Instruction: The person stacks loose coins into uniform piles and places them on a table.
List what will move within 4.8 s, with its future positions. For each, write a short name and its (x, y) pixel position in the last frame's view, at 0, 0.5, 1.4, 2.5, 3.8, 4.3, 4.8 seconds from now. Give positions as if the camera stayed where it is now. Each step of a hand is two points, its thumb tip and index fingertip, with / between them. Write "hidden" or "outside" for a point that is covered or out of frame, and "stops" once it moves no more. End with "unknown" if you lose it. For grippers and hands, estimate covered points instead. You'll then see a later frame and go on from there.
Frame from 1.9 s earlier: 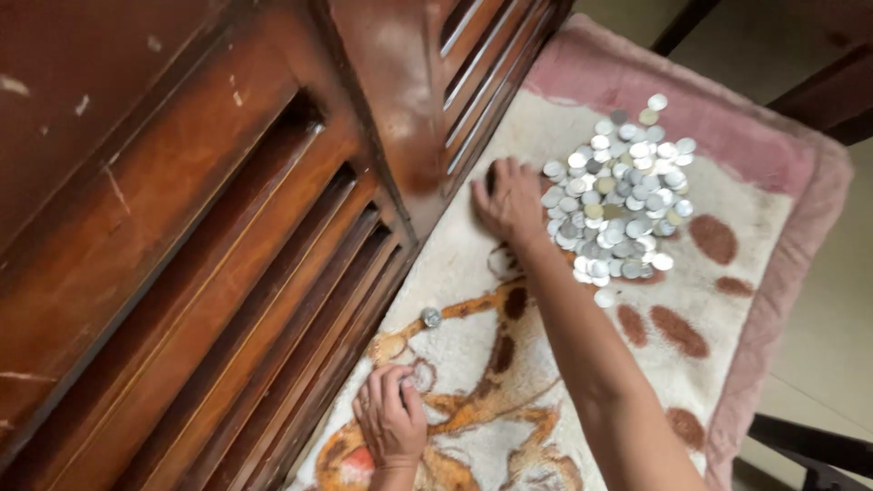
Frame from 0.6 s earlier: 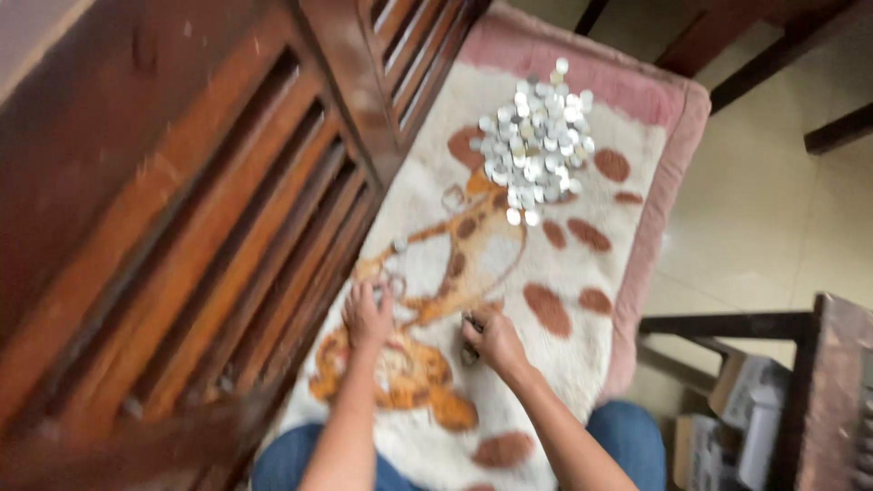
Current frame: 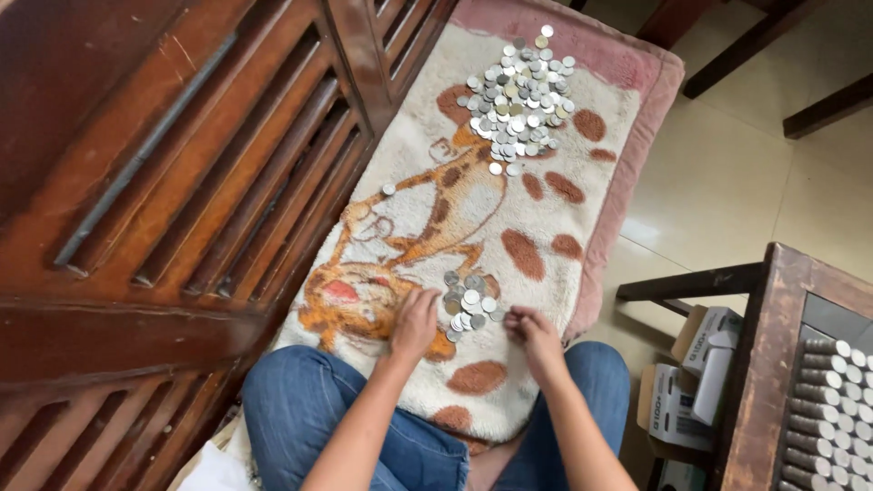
handful of silver coins: (468, 304) (468, 304) (461, 309) (463, 312) (444, 309) (442, 325) (449, 334)
left hand: (437, 303)/(443, 291) (451, 306)/(438, 306) (462, 281)/(454, 274) (466, 303)/(457, 291) (434, 295)/(438, 294) (432, 306)/(445, 301) (438, 308)/(461, 299)
right hand: (521, 319)/(511, 306) (502, 316)/(495, 292) (466, 283)/(486, 280) (473, 286)/(474, 286) (498, 300)/(489, 296) (497, 320)/(492, 312) (465, 325)/(456, 299)

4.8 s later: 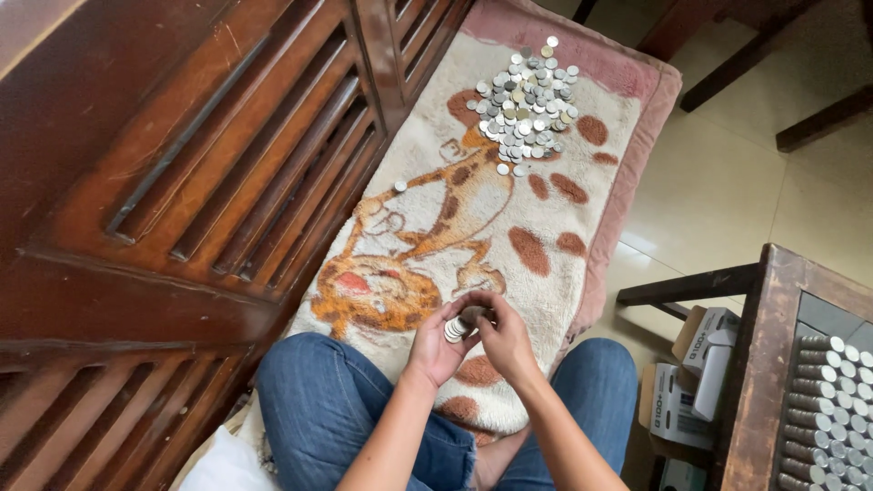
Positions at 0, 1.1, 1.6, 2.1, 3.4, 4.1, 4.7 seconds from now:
handful of silver coins: (460, 327) (472, 315) (476, 316) (480, 317) (433, 314) (431, 317) (460, 309)
left hand: (450, 301)/(472, 294) (457, 296)/(477, 287) (474, 297)/(486, 288) (475, 294)/(493, 290) (430, 293)/(443, 290) (428, 297)/(439, 290) (454, 295)/(465, 279)
right hand: (477, 318)/(468, 292) (461, 333)/(474, 296) (474, 325)/(484, 292) (497, 313)/(497, 286) (486, 314)/(489, 308) (465, 310)/(466, 301) (470, 311)/(477, 286)

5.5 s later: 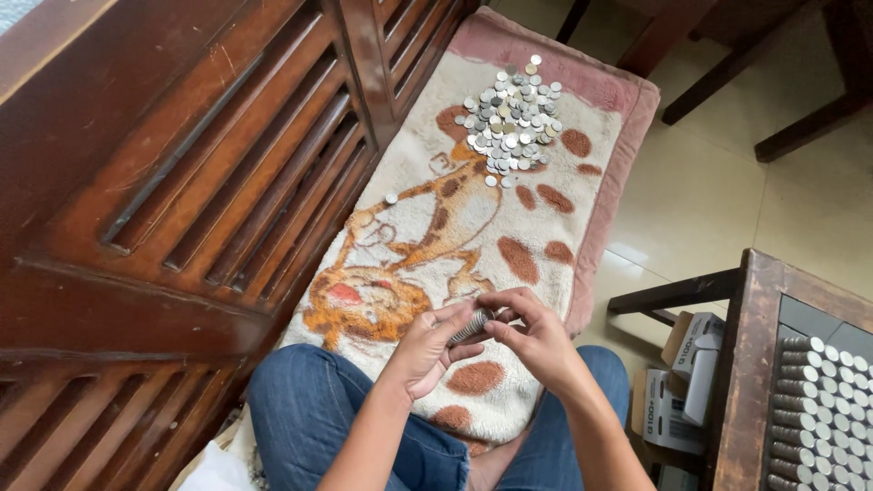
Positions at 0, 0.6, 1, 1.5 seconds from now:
left hand: (474, 309)/(483, 302) (450, 295)/(476, 305) stops

